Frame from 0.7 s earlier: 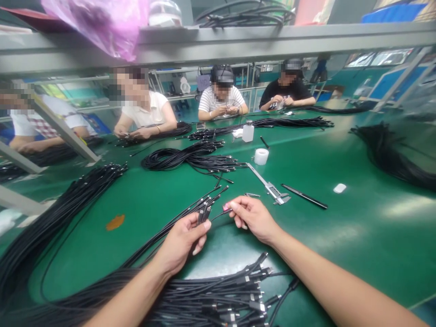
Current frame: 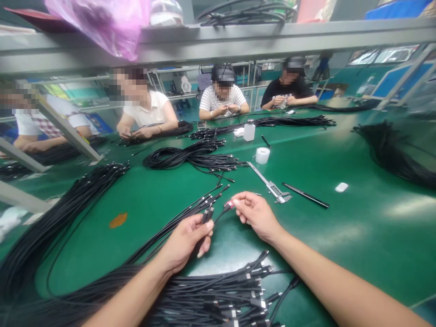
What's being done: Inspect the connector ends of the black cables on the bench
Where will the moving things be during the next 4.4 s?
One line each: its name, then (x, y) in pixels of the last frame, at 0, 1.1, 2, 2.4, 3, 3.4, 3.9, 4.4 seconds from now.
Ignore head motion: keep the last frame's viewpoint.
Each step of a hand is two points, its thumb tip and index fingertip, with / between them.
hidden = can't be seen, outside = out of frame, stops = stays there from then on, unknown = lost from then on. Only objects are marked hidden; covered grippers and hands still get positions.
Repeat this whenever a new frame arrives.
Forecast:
small bunch of black cables: (204, 225) (204, 227) (203, 232) (199, 224) (207, 239) (198, 234) (196, 235) (201, 229)
left hand: (216, 222)/(211, 232) (216, 223)/(216, 223) (219, 234)/(216, 231) (215, 229)/(212, 220) (218, 249)/(212, 237) (209, 242)/(200, 235) (205, 242)/(202, 233) (207, 238)/(205, 231)
right hand: (233, 200)/(232, 202) (222, 219)/(231, 225) (221, 219)/(230, 229) (219, 225)/(223, 235) (211, 240)/(215, 247) (215, 237)/(214, 235) (215, 235)/(222, 249) (227, 212)/(228, 206)

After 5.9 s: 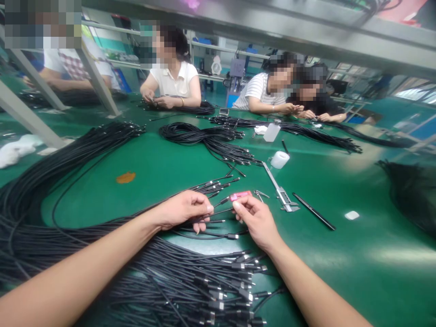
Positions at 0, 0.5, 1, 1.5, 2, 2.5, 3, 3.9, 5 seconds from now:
small bunch of black cables: (210, 210) (215, 217) (217, 221) (213, 231) hidden hidden hidden hidden hidden
bunch of black cables: (200, 187) (200, 187) (200, 187) (200, 187) (185, 195) (187, 200) (200, 199) (209, 194) (203, 193)
left hand: (216, 208)/(210, 216) (222, 221)/(211, 223) (225, 219)/(215, 225) (214, 227)/(211, 234) (179, 205)/(182, 193) (178, 206)/(174, 206) (200, 212)/(199, 203) (211, 206)/(208, 204) (210, 203)/(204, 200)
right hand: (234, 204)/(234, 208) (228, 211)/(226, 206) (227, 212)/(229, 217) (225, 216)/(229, 226) (214, 251)/(209, 251) (215, 257)/(208, 257) (213, 234)/(210, 230) (240, 196)/(236, 198) (248, 189)/(248, 185)

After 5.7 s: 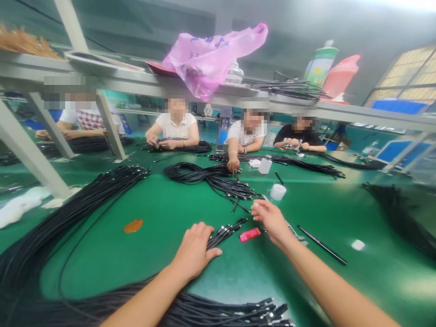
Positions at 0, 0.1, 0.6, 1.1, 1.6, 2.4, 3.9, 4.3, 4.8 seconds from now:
bunch of black cables: (213, 241) (213, 241) (210, 243) (238, 240) stops
single folded black cable: hidden hidden (232, 169) (215, 213) (219, 222) (217, 222) (234, 242) stops
left hand: (220, 251)/(215, 234) (220, 251)/(215, 235) (216, 255)/(212, 237) (226, 237)/(228, 231) (235, 241)/(229, 242) (235, 241)/(227, 242) (263, 272)/(262, 276) (261, 269)/(260, 273) (263, 272)/(261, 273)
right hand: (251, 201)/(253, 203) (245, 185)/(246, 188) (230, 169)/(231, 172) (226, 247)/(225, 258) (251, 267)/(241, 265) (249, 261)/(242, 265) (262, 250)/(255, 240) (264, 249)/(258, 239) (265, 245)/(260, 240)

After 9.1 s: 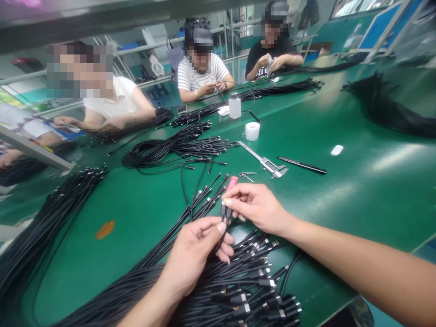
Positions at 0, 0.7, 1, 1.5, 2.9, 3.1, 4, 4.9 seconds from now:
bunch of black cables: (191, 211) (191, 211) (191, 211) (191, 211) (191, 211) (191, 211) (189, 221) (198, 222)
single folded black cable: (190, 212) (187, 209) (188, 210) (150, 220) (332, 149) (272, 146) (168, 80) (193, 68)
left hand: (230, 224)/(232, 228) (230, 225)/(228, 228) (230, 226)/(229, 233) (223, 227)/(226, 230) (152, 199)/(153, 210) (150, 202)/(147, 206) (189, 249)/(175, 222) (179, 249)/(181, 242)
right hand: (224, 203)/(222, 202) (222, 205)/(220, 204) (220, 228)/(213, 208) (219, 230)/(213, 214) unknown

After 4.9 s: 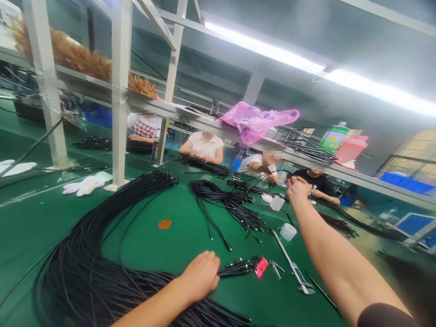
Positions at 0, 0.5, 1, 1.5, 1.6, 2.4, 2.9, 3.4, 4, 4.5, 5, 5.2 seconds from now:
bunch of black cables: (223, 271) (221, 265) (219, 259) (230, 258) (237, 257) (234, 263) (234, 266) (238, 265) (236, 268) stops
single folded black cable: (279, 174) (272, 176) hidden hidden hidden (319, 215) (319, 215) (319, 215) (319, 215) (319, 215) hidden hidden
left hand: (214, 279)/(216, 275) (216, 273)/(218, 268) (225, 263)/(219, 269) (254, 287)/(243, 275) (265, 284)/(254, 277) (259, 270)/(250, 270) (259, 273)/(251, 269) (257, 271)/(255, 272) (258, 272)/(257, 272) (258, 277)/(256, 271) stops
right hand: (298, 171)/(296, 170) (282, 168)/(280, 167) (269, 257)/(269, 249) (259, 259)/(259, 248) (260, 260)/(259, 247) (263, 261)/(257, 268) (262, 262)/(259, 268) (261, 261)/(257, 270) (258, 264)/(258, 273) stops

